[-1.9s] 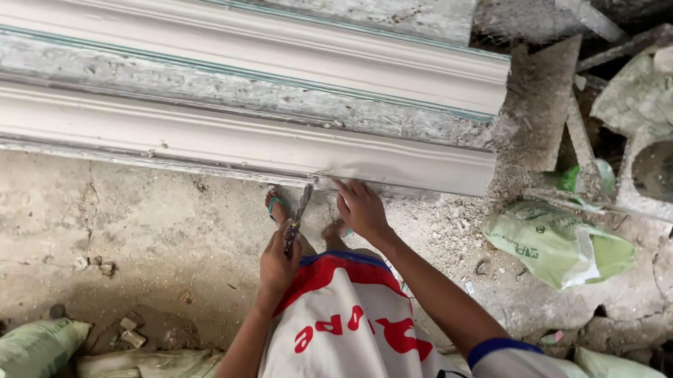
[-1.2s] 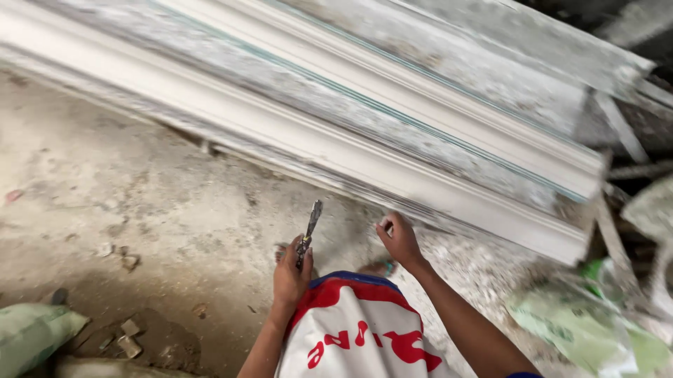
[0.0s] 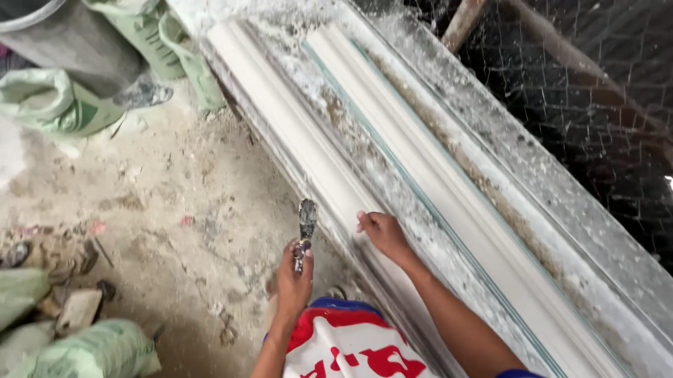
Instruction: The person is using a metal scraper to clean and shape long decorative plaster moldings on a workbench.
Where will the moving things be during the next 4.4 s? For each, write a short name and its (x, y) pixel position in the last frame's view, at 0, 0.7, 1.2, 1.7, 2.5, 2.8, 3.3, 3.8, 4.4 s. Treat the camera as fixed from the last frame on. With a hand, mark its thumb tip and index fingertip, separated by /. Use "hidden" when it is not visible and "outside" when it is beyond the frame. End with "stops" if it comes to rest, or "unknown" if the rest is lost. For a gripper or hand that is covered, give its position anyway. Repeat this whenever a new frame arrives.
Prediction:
metal scraper: (304, 235) (349, 109) (358, 62) (340, 54) (373, 82) (371, 78) (382, 100) (352, 47) (369, 70)
left hand: (308, 253)/(299, 239) (323, 87)/(325, 91) (341, 61)/(352, 40) (328, 47)/(338, 41) (329, 53)/(329, 34) (328, 53)/(329, 36) (327, 55)/(328, 39) (344, 49)/(349, 60) (361, 69)/(367, 69)
right hand: (356, 221)/(360, 226) (341, 124)/(360, 113) (355, 77)/(366, 71) (337, 61)/(347, 57) (374, 82)/(374, 95) (375, 79)/(375, 90) (384, 96)/(383, 108) (333, 82)/(339, 80) (394, 198)/(418, 202)

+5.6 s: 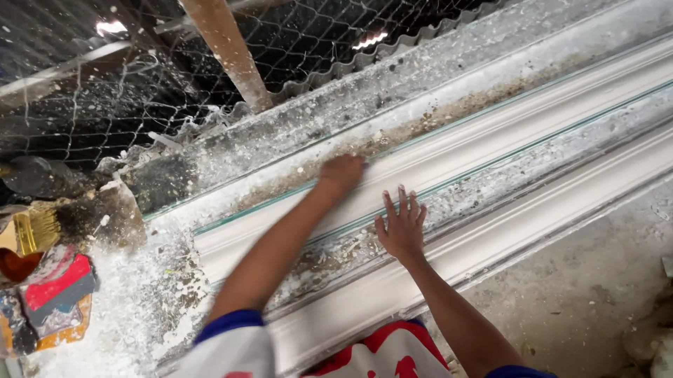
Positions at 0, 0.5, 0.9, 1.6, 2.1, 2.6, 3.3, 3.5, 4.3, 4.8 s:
metal scraper: hidden (366, 168) (368, 163) (455, 135) (464, 135) (368, 165) (554, 95) (513, 116) (521, 119) (507, 121)
left hand: (361, 169)/(360, 169) (349, 178)/(362, 165) (370, 167)/(361, 166) (451, 144)/(441, 147) (451, 142)/(451, 137) (372, 170)/(362, 163) (550, 104)/(534, 105) (502, 123)/(505, 110) (521, 120)/(507, 119) (510, 126)/(495, 120)
right hand: (378, 220)/(387, 194) (380, 222)/(390, 193) (491, 177)/(498, 156) (498, 172)/(512, 150) (494, 173)/(514, 150) (490, 176)/(507, 153) (550, 160)/(563, 137) (617, 135)/(629, 115) (624, 138)/(634, 117) (617, 140)/(631, 118)

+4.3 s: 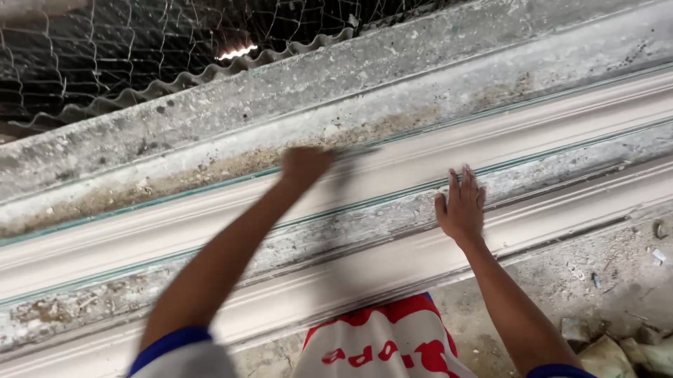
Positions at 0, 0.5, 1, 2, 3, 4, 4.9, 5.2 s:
metal scraper: (340, 155) (308, 159) (406, 125) (386, 157) (378, 142) (463, 122) (546, 122) (600, 110)
left hand: (333, 157)/(329, 153) (303, 165)/(300, 155) (404, 122)/(387, 132) (378, 165)/(384, 152) (377, 148)/(353, 156) (465, 126)/(440, 131) (534, 132)/(537, 126) (582, 122)/(582, 120)
right hand: (437, 194)/(451, 170) (431, 195)/(448, 171) (434, 198)/(440, 172) (522, 187)/(524, 166) (520, 190)/(527, 168) (488, 201)/(497, 176) (629, 164)/(649, 141) (630, 170)/(644, 145)

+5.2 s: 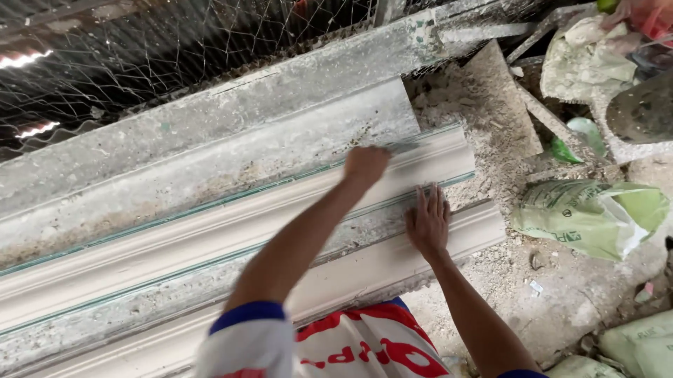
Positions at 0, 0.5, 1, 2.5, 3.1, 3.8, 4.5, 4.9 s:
metal scraper: (391, 150) (277, 168) (288, 167) (450, 132) (457, 127) (428, 89) (279, 219) (183, 351)
left hand: (377, 162)/(379, 160) (270, 176)/(260, 179) (285, 175)/(280, 170) (432, 137)/(422, 140) (443, 128)/(434, 130) (414, 93)/(414, 91) (284, 224)/(265, 195) (192, 359)/(187, 356)
right hand: (410, 208)/(421, 185) (411, 202)/(428, 181) (412, 200)/(422, 179) (415, 201)/(425, 182) (413, 198)/(427, 179) (409, 198)/(422, 180) (391, 195)/(403, 175) (346, 208)/(351, 197)

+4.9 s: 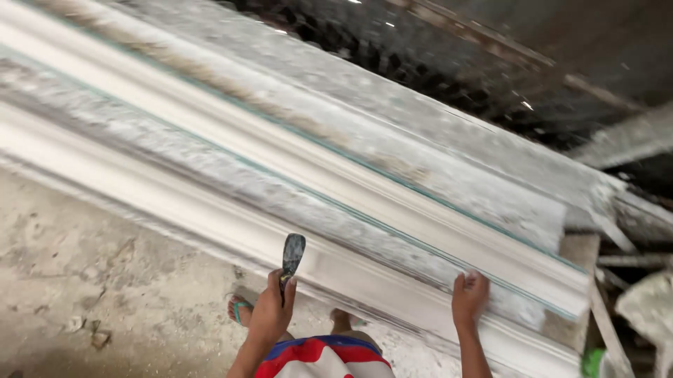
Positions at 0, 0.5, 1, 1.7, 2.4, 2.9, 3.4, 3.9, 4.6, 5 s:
metal scraper: (288, 269) (102, 313) (95, 254) (2, 78) (10, 65) outside outside outside outside (39, 73)
left hand: (294, 282)/(284, 273) (110, 315)/(114, 323) (85, 247)/(99, 266) outside (9, 71)/(22, 64) outside outside outside outside (34, 71)/(41, 73)
right hand: (461, 274)/(473, 271) (256, 203)/(260, 206) (147, 174)/(154, 177) (9, 95)/(30, 86) outside/(27, 66) outside outside outside (126, 133)/(156, 131) (125, 136)/(153, 130)

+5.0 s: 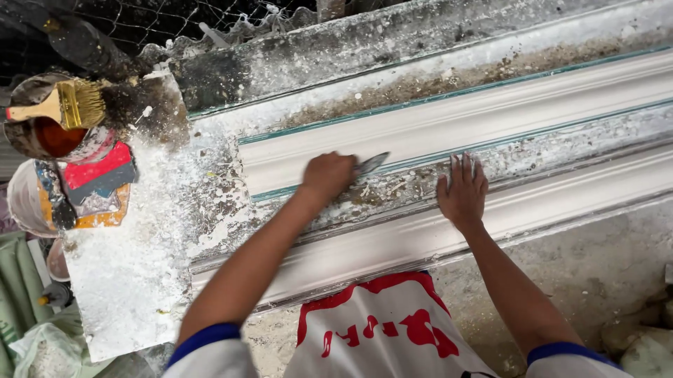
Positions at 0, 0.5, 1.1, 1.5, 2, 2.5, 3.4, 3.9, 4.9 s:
metal scraper: (356, 171) (265, 201) (408, 163) (402, 166) (417, 170) (538, 157) (656, 154) (508, 167) outside
left hand: (358, 172)/(352, 171) (232, 208)/(261, 189) (384, 183)/(390, 170) (401, 167)/(398, 162) (420, 173)/(409, 168) (525, 165)/(519, 164) (644, 159)/(636, 160) (515, 173)/(496, 164) outside
right hand: (443, 176)/(456, 155) (444, 178)/(462, 158) (462, 189)/(475, 172) (551, 181)/(553, 179) (551, 177)/(560, 159) (557, 182)/(568, 166) (580, 217)/(592, 200) (672, 182)/outside outside

